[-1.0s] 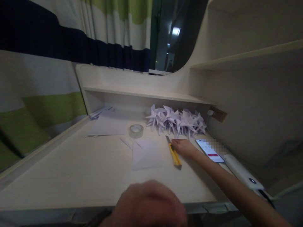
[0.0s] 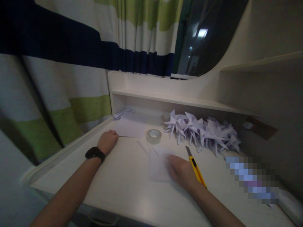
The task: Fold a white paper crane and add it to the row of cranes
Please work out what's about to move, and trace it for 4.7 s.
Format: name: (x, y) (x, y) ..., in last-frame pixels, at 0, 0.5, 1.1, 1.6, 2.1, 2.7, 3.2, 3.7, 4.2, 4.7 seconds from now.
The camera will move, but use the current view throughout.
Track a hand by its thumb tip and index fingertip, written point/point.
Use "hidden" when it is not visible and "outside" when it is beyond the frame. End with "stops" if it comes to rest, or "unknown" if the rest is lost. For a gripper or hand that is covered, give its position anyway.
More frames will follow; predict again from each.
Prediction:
white square of folding paper: (160, 164) (160, 164) (160, 164) (160, 164) (166, 167) (168, 154) (164, 160) (171, 162) (173, 161) (173, 166)
left hand: (117, 138)/(118, 140) (118, 139)/(117, 141) (156, 145)/(155, 145) (183, 149)/(183, 151) (165, 152)/(166, 144) (165, 142)/(164, 143) (164, 143)/(164, 143) (173, 161)/(173, 161) (173, 163)/(177, 162) (177, 159)/(176, 162)
right hand: (172, 166)/(167, 160) (171, 164)/(168, 160) (173, 153)/(172, 148) (181, 149)/(179, 148) (180, 150)/(180, 152) (180, 154)/(178, 154) (177, 157)/(175, 156) (177, 155)/(175, 154) (182, 150)/(181, 151) (178, 151)/(178, 152)

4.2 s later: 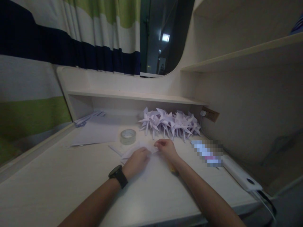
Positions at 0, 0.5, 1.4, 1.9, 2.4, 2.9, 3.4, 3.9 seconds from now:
white square of folding paper: (149, 156) (148, 161) (146, 164) (145, 165) (146, 163) (147, 162) (148, 161) (148, 158)
left hand: (148, 158)/(152, 156) (152, 153)/(151, 156) (146, 151)/(148, 153) (146, 151)/(148, 154) (146, 151)/(148, 154) (148, 154)/(148, 156) (147, 156)/(149, 159) (147, 156)/(148, 160)
right hand: (156, 144)/(155, 145) (152, 145)/(152, 147) (153, 149)/(150, 150) (153, 149)/(150, 150) (154, 151)/(150, 152) (154, 152)/(151, 150) (155, 154)/(153, 154) (155, 155)/(153, 155)

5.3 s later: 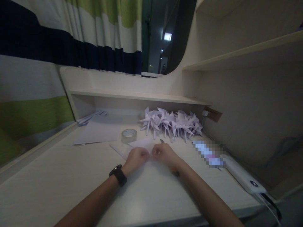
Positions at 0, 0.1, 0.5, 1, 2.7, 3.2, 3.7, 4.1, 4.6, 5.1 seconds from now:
white square of folding paper: (148, 151) (148, 150) (148, 151) (150, 154) (145, 161) (145, 160) (146, 158) (146, 157) (145, 155) (145, 155)
left hand: (147, 156)/(149, 160) (148, 156)/(149, 160) (150, 156)/(150, 160) (149, 152)/(149, 155) (145, 152)/(144, 157) (147, 159)/(144, 150) (147, 162)/(145, 153) stops
right hand: (153, 157)/(153, 155) (152, 160)/(151, 151) (150, 161)/(150, 154) (152, 158)/(152, 154) (152, 167)/(150, 162) (150, 165)/(149, 158) (149, 165)/(149, 159) (149, 165)/(149, 159) (149, 164)/(149, 159) (147, 169)/(146, 159)

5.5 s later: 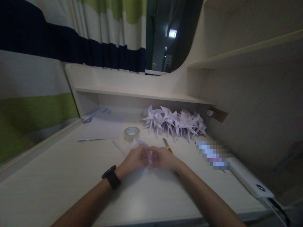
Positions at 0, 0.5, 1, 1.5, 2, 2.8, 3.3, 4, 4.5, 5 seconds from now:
white square of folding paper: (147, 150) (146, 149) (146, 149) (146, 149) (147, 149) (148, 152) (143, 155) (145, 153) (149, 153) (150, 153)
left hand: (145, 161)/(147, 155) (145, 160)/(147, 158) (145, 159)/(146, 158) (145, 160)/(147, 159) (148, 161)/(148, 157) (150, 158)/(147, 154) (138, 142)/(138, 137) (139, 145)/(142, 144) (147, 149)/(147, 147) (147, 152)/(147, 149)
right hand: (149, 171)/(146, 153) (150, 169)/(151, 158) (149, 169)/(152, 159) (149, 167)/(151, 159) (149, 165)/(150, 159) (148, 160)/(149, 155) (150, 158)/(151, 155) stops

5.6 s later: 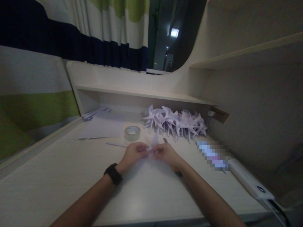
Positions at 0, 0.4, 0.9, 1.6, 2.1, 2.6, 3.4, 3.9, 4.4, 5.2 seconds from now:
white square of folding paper: (151, 152) (150, 152) (149, 152) (149, 151) (150, 151) (149, 153) (151, 156) (150, 157) (150, 159) (147, 148)
left hand: (149, 153)/(149, 149) (149, 153)/(149, 148) (149, 151)/(148, 142) (149, 154)/(147, 146) (151, 152)/(148, 145) (149, 150)/(147, 144) (148, 158)/(149, 156) (148, 160)/(148, 155) (147, 154)/(146, 152) (142, 142)/(142, 137)
right hand: (151, 158)/(151, 154) (151, 159)/(152, 152) (150, 157)/(150, 151) (150, 157)/(151, 151) (151, 153)/(152, 149) (149, 155)/(150, 148) (149, 164)/(148, 154) (149, 164)/(147, 153) (150, 163)/(147, 153) (150, 158)/(152, 152)

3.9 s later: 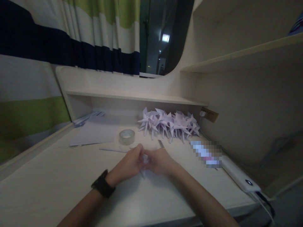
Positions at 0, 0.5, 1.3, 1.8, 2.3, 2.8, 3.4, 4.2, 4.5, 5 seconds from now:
white square of folding paper: (145, 160) (144, 162) (142, 151) (137, 157) (138, 156) (139, 157) (139, 156) (141, 154) stops
left hand: (143, 163)/(142, 157) (141, 157)/(140, 155) (137, 145)/(136, 140) (138, 151)/(140, 150) (134, 147)/(138, 144) (136, 147)/(137, 146) (136, 147)/(139, 148) (139, 149)/(139, 147) (138, 152)/(139, 149) (139, 152)/(140, 150)
right hand: (144, 167)/(142, 156) (145, 166)/(142, 156) (145, 161)/(147, 155) (141, 173)/(143, 166) (142, 168)/(145, 162) (142, 165)/(145, 159) (143, 163)/(143, 157) (146, 161)/(141, 157) (144, 163)/(144, 160) (147, 159)/(144, 155)

